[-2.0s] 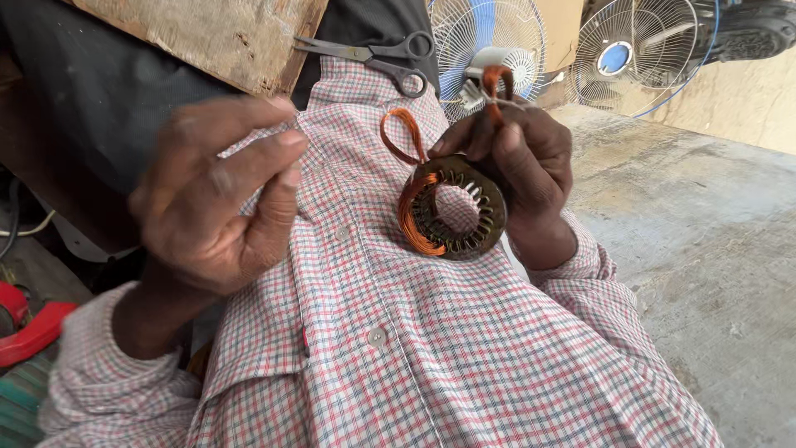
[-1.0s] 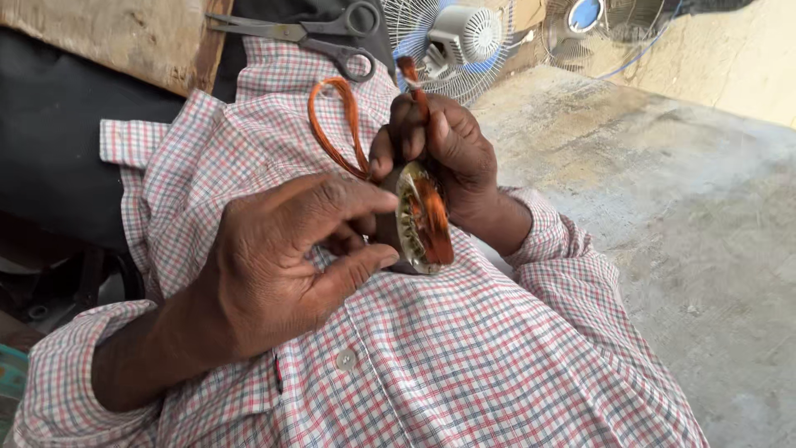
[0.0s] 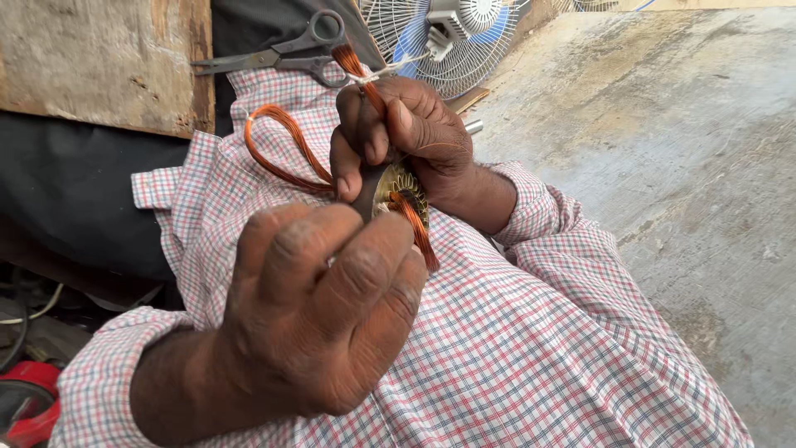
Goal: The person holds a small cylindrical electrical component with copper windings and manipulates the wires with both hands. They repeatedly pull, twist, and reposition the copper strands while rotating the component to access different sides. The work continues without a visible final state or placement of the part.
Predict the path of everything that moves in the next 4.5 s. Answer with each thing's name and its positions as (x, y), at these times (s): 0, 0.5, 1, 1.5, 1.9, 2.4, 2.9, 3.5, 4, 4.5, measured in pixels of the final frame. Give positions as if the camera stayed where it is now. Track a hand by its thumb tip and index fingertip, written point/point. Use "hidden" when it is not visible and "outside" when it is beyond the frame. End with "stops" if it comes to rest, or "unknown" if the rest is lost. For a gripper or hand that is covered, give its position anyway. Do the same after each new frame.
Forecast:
metal stator ring with copper windings: (396, 212) (407, 215) (408, 211) (428, 206) (429, 200) (421, 206) (418, 220) (418, 216) (225, 239) (86, 283)
bunch of tied copper wire coils: (354, 131) (359, 123) (370, 114) (394, 106) (400, 107) (400, 110) (396, 114) (443, 114) outside (434, 5)
left hand: (425, 259)/(411, 249) (422, 268)/(401, 254) (403, 331)/(403, 312) outside (455, 305)/(445, 251) (328, 292)/(306, 263) (383, 372)/(299, 238) (384, 195)/(378, 134) (204, 217)/(213, 161) (155, 219)/(191, 162)
right hand: (409, 108)/(388, 157) (412, 101)/(396, 157) (425, 94)/(407, 144) (449, 85)/(428, 137) (451, 82)/(430, 138) (446, 84)/(426, 134) (441, 107)/(418, 142) (450, 159)/(423, 144) (432, 41)/(438, 13) (395, 44)/(402, 16)

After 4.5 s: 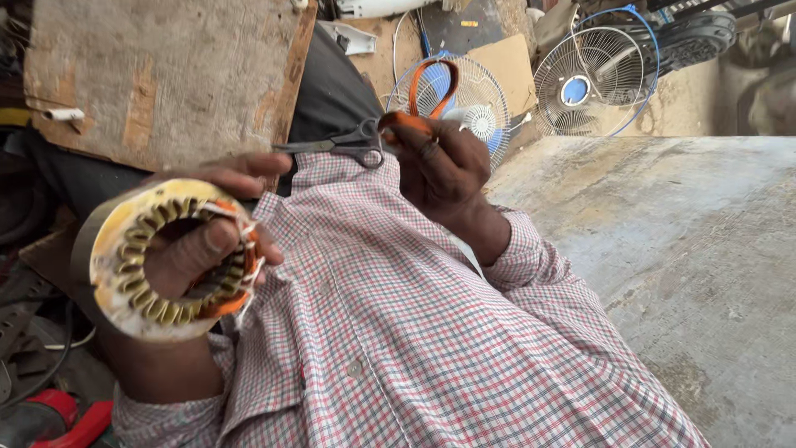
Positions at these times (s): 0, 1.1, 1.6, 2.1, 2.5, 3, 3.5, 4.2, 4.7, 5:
metal stator ring with copper windings: (168, 259) (272, 199) (264, 222) (239, 238) (182, 199) (334, 206) (340, 200) stops
bunch of tied copper wire coils: (417, 115) (360, 144) (361, 158) (359, 186) (397, 150) (421, 150) (389, 160) (391, 162) (382, 159) (394, 159)
left hand: (223, 221)/(249, 192) (321, 203)/(342, 182) (310, 245)/(339, 218) (276, 271)/(324, 243) (243, 199)/(267, 161) (338, 192)/(338, 169) (340, 180)/(343, 160) (311, 136)/(317, 120) (228, 73)/(210, 35) (330, 139)/(338, 119)
right hand: (391, 137)/(396, 120) (350, 200)/(349, 174) (360, 235)/(354, 194) (366, 266)/(341, 247) (371, 205)/(368, 202) (377, 152)/(379, 154) (344, 169)/(342, 162) (341, 171)/(347, 162) (334, 167)/(343, 163) (343, 175)/(339, 160)

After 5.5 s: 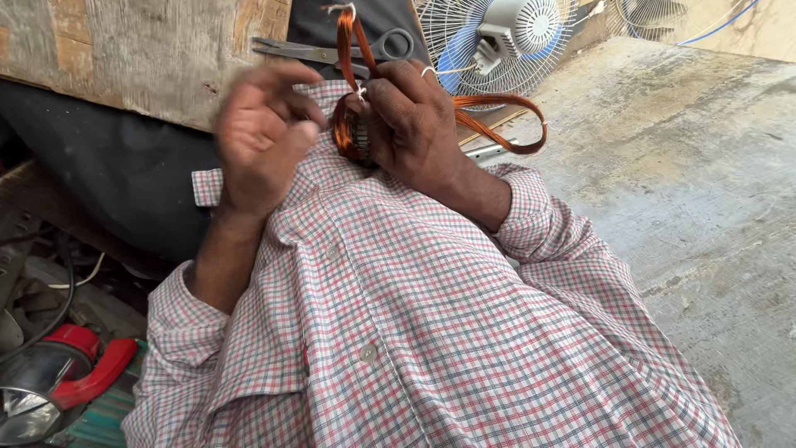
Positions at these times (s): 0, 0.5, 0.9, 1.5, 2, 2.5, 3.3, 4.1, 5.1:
metal stator ring with copper windings: (354, 129) (364, 127) (367, 133) (358, 128) (356, 114) (281, 41) (166, 94) (390, 262) (386, 277)
bunch of tied copper wire coils: (423, 97) (432, 89) (431, 86) (422, 87) (487, 73) (494, 72) (546, 77) (396, 129) (411, 147)
left hand: (310, 121)/(300, 70) (343, 121)/(344, 106) (393, 163)/(377, 127) (378, 156)/(375, 126) (373, 171)/(367, 133) (296, 86)/(298, 72) (229, 118)/(214, 128) (375, 270)/(374, 257) (316, 188)/(314, 174)
right hand: (356, 102)/(362, 95) (367, 87)/(378, 86) (365, 86)/(379, 86) (362, 86)/(370, 84) (425, 49)/(435, 65) (427, 61)/(426, 74) (481, 85)/(463, 84) (391, 200)/(370, 203) (391, 221)/(372, 210)

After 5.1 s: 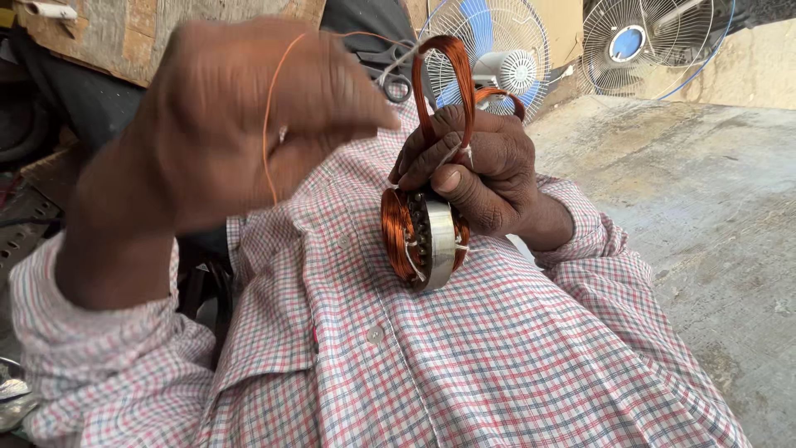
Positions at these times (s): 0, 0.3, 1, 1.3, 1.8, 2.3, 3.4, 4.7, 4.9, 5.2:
bunch of tied copper wire coils: (454, 106) (461, 106) (457, 108) (458, 112) (464, 112) (471, 112) (483, 116) (441, 95) (449, 99) (453, 103)
left hand: (370, 134)/(372, 116) (350, 85)/(351, 74) (364, 43)/(364, 25) outside (328, 84)/(307, 48) (408, 146)/(391, 26) (361, 295)/(342, 226) (415, 299)/(424, 283) (400, 295)/(403, 274) (423, 318)/(434, 274)
right hand: (435, 173)/(411, 176) (439, 174)/(411, 177) (437, 178)/(413, 181) (430, 187)/(411, 181) (435, 183)/(412, 180) (443, 188)/(423, 178) (450, 189)/(423, 183) (434, 159)/(412, 171) (431, 168)/(410, 176) (435, 170)/(413, 175)

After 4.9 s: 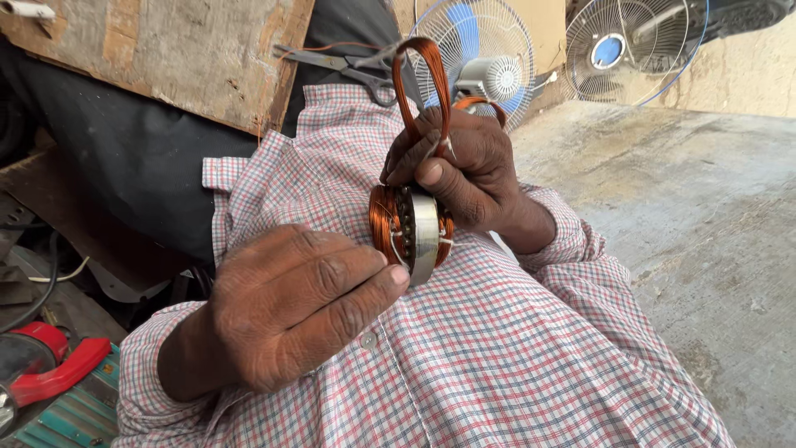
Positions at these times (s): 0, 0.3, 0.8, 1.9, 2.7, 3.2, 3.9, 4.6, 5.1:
metal stator ring with copper windings: (412, 233) (414, 229) (412, 233) (410, 236) (411, 239) (411, 241) (413, 243) (411, 232) (363, 207)
bunch of tied copper wire coils: (435, 102) (439, 106) (437, 101) (446, 106) (446, 109) (445, 111) (455, 119) (472, 118) (519, 120)
left hand: (390, 296)/(392, 274) (413, 318)/(423, 274) (362, 271)/(375, 248) (284, 421)/(272, 376) (359, 239)/(347, 186) (372, 149)/(374, 139) (253, 88)/(246, 75) (410, 248)/(412, 222) (353, 224)/(373, 199)
right hand: (419, 170)/(398, 178) (422, 171)/(401, 177) (422, 173)/(402, 176) (425, 180)/(403, 179) (423, 182)/(402, 182) (422, 188)/(401, 185) (426, 191)/(404, 186) (429, 180)/(410, 172) (440, 157)/(432, 136)

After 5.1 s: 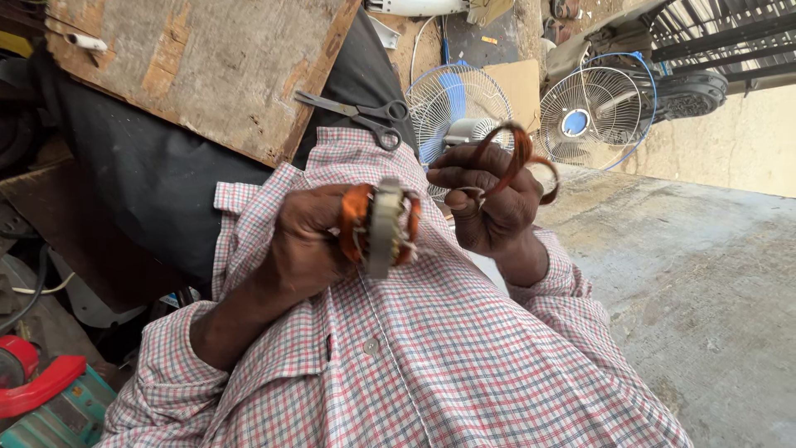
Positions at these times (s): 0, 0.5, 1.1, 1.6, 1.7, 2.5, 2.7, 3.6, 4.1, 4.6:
metal stator ring with copper windings: (381, 228) (359, 182) (357, 180) (343, 153) (345, 151) (361, 157) (362, 157) (376, 164) (357, 165) (350, 161)
bunch of tied copper wire coils: (515, 164) (498, 179) (482, 170) (459, 176) (460, 180) (468, 184) (473, 180) (473, 159) (463, 164) (448, 182)
left hand: (371, 242)/(390, 221) (371, 203)/(367, 185) (367, 192)/(352, 194) (352, 171)/(345, 163) (359, 163)/(349, 162) (369, 159)/(362, 162) (368, 163)/(363, 162) (379, 171)/(361, 172) (366, 169)/(358, 166) (362, 175)/(360, 158)
right hand: (449, 190)/(440, 173) (429, 193)/(435, 177) (418, 186)/(423, 173) (409, 188)/(409, 179) (404, 188)/(408, 178) (418, 198)/(417, 183) (420, 200)/(418, 188) (420, 203)/(420, 194) (416, 198)/(416, 189) (392, 208)/(402, 211)

